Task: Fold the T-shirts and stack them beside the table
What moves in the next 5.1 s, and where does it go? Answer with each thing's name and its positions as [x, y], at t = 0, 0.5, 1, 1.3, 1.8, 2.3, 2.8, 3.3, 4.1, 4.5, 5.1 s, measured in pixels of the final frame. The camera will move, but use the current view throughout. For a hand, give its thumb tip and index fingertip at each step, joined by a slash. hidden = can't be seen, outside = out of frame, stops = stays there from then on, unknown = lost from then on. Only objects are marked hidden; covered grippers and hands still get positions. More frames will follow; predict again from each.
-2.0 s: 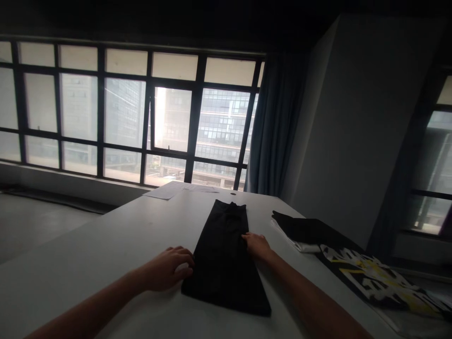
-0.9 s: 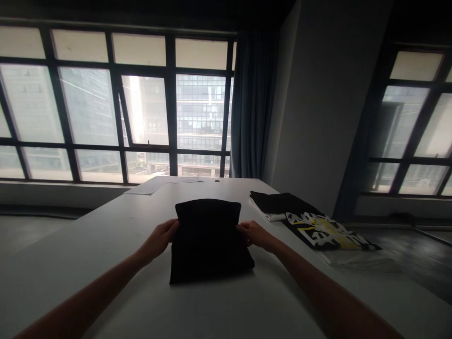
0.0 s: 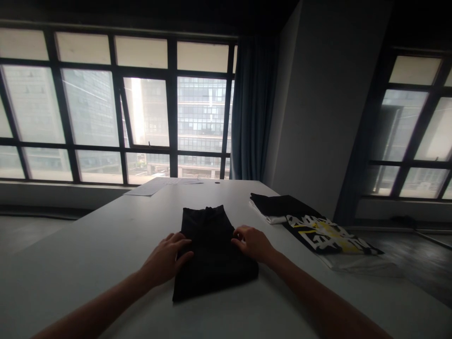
plain black T-shirt: [213, 254] [208, 245] [206, 244] [205, 243] [209, 246] [207, 235] [207, 233] [208, 241] [211, 237] [211, 237] [212, 240]
left hand: [193, 255]/[194, 245] [191, 253]/[191, 237] [197, 273]/[204, 248] [192, 271]/[200, 247] [175, 259]/[185, 254] [179, 229]/[183, 230] [183, 235]/[182, 218] [189, 250]/[194, 234] [193, 240]/[195, 238] [196, 240]/[196, 235] [191, 244]/[195, 246]
right hand: [232, 244]/[231, 239] [219, 248]/[218, 235] [211, 269]/[205, 245] [212, 268]/[205, 250] [243, 248]/[231, 243] [234, 224]/[231, 226] [234, 229]/[230, 218] [232, 239]/[228, 230] [234, 242]/[228, 238] [239, 238]/[229, 234] [242, 251]/[231, 243]

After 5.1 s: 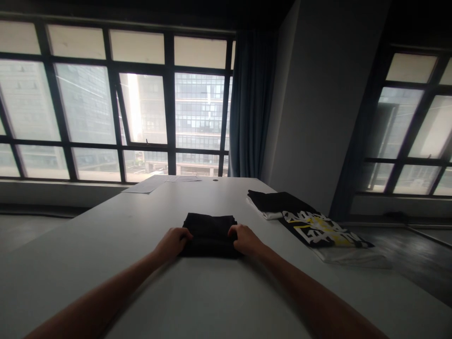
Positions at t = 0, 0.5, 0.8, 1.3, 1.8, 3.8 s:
plain black T-shirt: [210, 235] [209, 238] [209, 238] [213, 235] [197, 229] [315, 227]
left hand: [189, 239]/[193, 240] [203, 256]/[209, 240] [202, 249]/[202, 237] [209, 228]/[201, 220] [180, 220]/[171, 216] [181, 236]/[182, 230]
right hand: [239, 245]/[229, 238] [215, 245]/[217, 231] [224, 238]/[229, 226] [219, 222]/[227, 216] unknown

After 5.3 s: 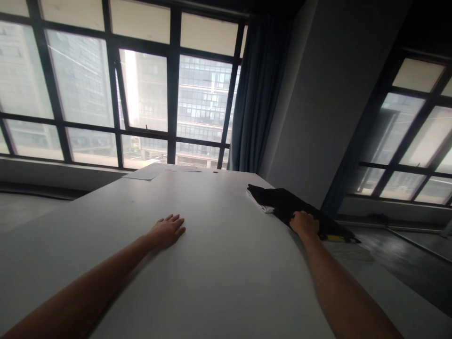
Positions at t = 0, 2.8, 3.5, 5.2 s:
plain black T-shirt: [314, 220] [62, 233] [98, 216] [98, 216]
black T-shirt with yellow and white print: [335, 238] [243, 226] [167, 205] [153, 188]
white T-shirt: [346, 252] [346, 252] [346, 252] [317, 224]
left hand: [184, 228]/[184, 220] [146, 203]/[137, 204] [161, 204]/[160, 206] [157, 203]/[156, 199]
right hand: [294, 219]/[294, 217] [237, 187]/[237, 192] [168, 158]/[169, 168] [296, 220]/[300, 223]

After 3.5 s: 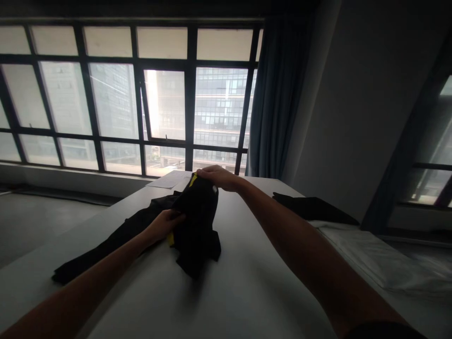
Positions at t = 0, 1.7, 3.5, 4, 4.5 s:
black T-shirt with yellow and white print: [196, 221] [179, 201] stops
white T-shirt: [374, 259] [386, 252] [174, 157] [146, 203] [146, 203]
plain black T-shirt: [314, 208] [314, 208] [314, 208] [322, 205] [314, 194]
left hand: [187, 218]/[185, 219] [181, 214]/[179, 210] [168, 162]/[161, 163] [167, 202]/[163, 203] [179, 205]/[173, 201]
right hand: [195, 170]/[195, 180] [345, 239]/[351, 244] [218, 159]/[219, 150] [291, 211]/[293, 204] [310, 185]/[308, 191]

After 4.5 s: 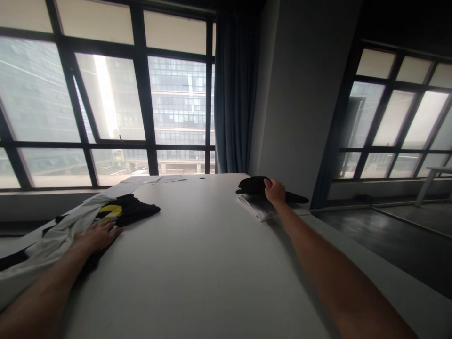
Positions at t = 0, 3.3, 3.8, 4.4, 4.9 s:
plain black T-shirt: [267, 188] [153, 267] [6, 224] [1, 256] outside
white T-shirt: [260, 209] [260, 209] [260, 209] [269, 204] [275, 211]
right hand: [265, 178]/[265, 184] [216, 236]/[210, 234] [168, 172]/[174, 160] [256, 214]/[257, 213] [254, 214]/[254, 216]

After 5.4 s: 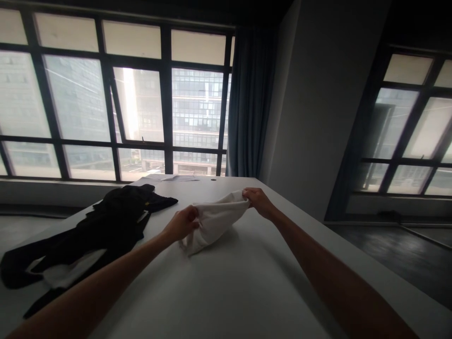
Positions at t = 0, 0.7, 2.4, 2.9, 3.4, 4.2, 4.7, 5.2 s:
white T-shirt: [214, 221] [212, 210] [217, 224] [214, 225] [252, 239] [237, 235] [224, 234] [210, 238]
left hand: [198, 223]/[198, 219] [185, 176]/[183, 171] [213, 202]/[212, 202] unknown
right hand: [241, 192]/[241, 199] [236, 146]/[236, 153] [251, 224]/[257, 212] [247, 239]/[245, 238] [290, 223]/[286, 220] [266, 241]/[263, 228] [267, 219]/[269, 214] [265, 194]/[266, 192]

